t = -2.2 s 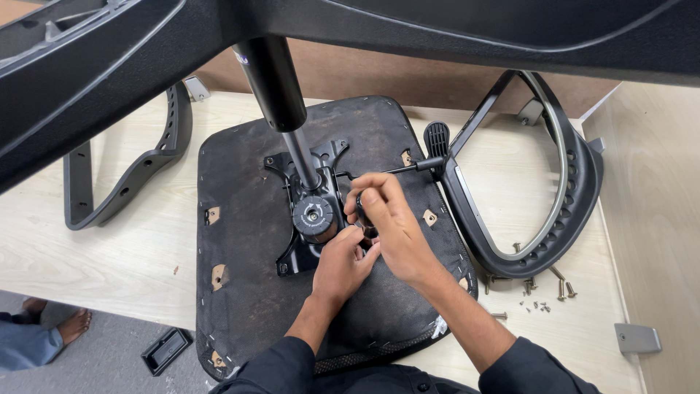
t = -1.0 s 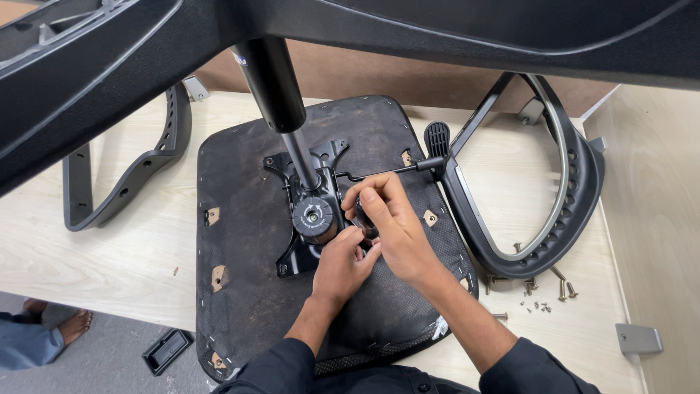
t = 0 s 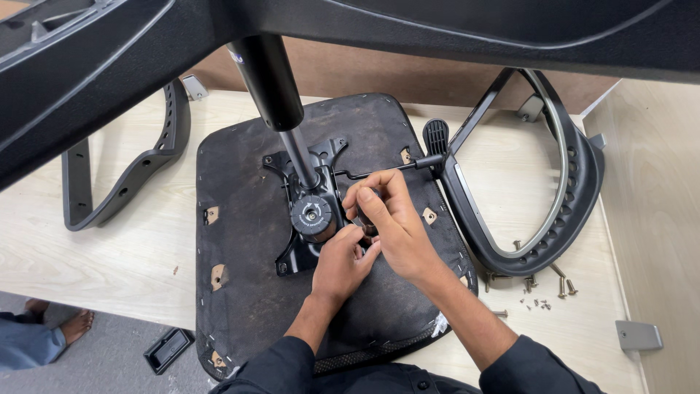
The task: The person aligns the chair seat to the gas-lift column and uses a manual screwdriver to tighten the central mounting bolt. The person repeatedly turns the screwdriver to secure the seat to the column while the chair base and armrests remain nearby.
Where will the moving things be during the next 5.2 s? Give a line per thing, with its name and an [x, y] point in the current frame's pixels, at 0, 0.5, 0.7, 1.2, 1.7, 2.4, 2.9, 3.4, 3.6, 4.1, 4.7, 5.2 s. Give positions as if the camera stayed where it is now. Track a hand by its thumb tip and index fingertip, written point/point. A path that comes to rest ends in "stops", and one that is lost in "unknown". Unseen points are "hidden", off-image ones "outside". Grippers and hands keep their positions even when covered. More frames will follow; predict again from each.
black-handled screwdriver: [365, 214] [368, 210] [364, 211] [365, 211] [378, 213] [296, 180] [292, 180] [279, 176] [284, 170] [279, 180] [261, 223] [173, 234]
left hand: [382, 246]/[368, 246] [382, 245]/[368, 245] [382, 245]/[371, 243] [383, 244]/[369, 245] [382, 242]/[375, 234] [317, 208]/[303, 199] [309, 203]/[307, 192] [320, 203]/[314, 180] [316, 206]/[305, 185] [320, 211]/[311, 201] [325, 225]/[316, 199] [272, 213]/[303, 211]
right hand: [366, 191]/[361, 191] [366, 192]/[363, 190] [368, 189]/[356, 197] [373, 188]/[354, 195] [384, 176]/[371, 179] [297, 160]/[288, 151] [273, 182]/[289, 166] [259, 180]/[260, 175] [273, 169]/[270, 162] [275, 175]/[272, 163] [199, 239]/[242, 205] [46, 282]/[162, 225]

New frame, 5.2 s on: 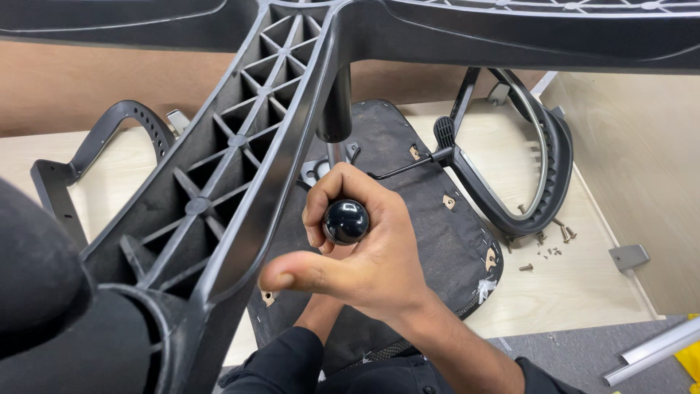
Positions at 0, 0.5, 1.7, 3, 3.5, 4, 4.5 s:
black-handled screwdriver: [346, 221] [326, 221] [414, 183] [376, 199] [382, 192] [387, 188] [388, 188]
left hand: [331, 214]/[353, 209] [338, 221]/[355, 213] [393, 231]/[364, 193] [377, 217]/[368, 206] [377, 218]/[367, 212] stops
right hand: [265, 277]/[313, 220] [260, 280]/[300, 228] [435, 151]/[421, 157] [392, 175]/[387, 179] [406, 168]/[381, 175] [410, 168]/[388, 168] [406, 173]/[389, 170]

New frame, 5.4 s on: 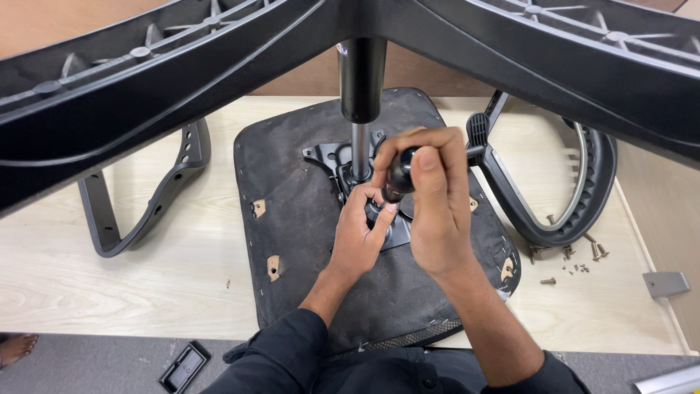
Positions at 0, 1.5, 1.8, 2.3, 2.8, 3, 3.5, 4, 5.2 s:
black-handled screwdriver: [401, 174] [413, 171] [407, 170] [408, 171] [408, 170] [405, 166] [405, 163] [400, 166] [413, 164]
right hand: [428, 152]/[405, 157] [453, 153]/[406, 151] [430, 150]/[410, 147] [419, 155]/[422, 147] [432, 147]/[420, 144] [433, 140]/[398, 146] [436, 137]/[400, 142] [431, 145]/[390, 151] [445, 138]/[408, 147]

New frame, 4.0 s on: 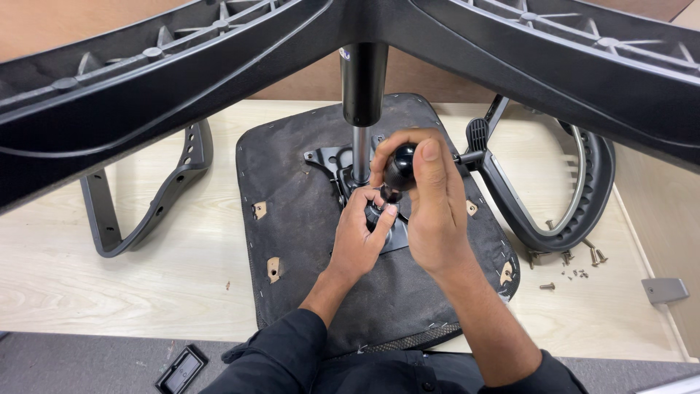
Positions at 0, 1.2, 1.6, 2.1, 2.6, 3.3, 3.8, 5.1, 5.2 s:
right hand: [432, 149]/[391, 154] [445, 142]/[410, 151] [435, 138]/[418, 142] [424, 147]/[415, 152] [435, 144]/[412, 140] [423, 152]/[413, 146] [417, 153]/[407, 142] [423, 152]/[393, 148] [416, 153]/[399, 147]

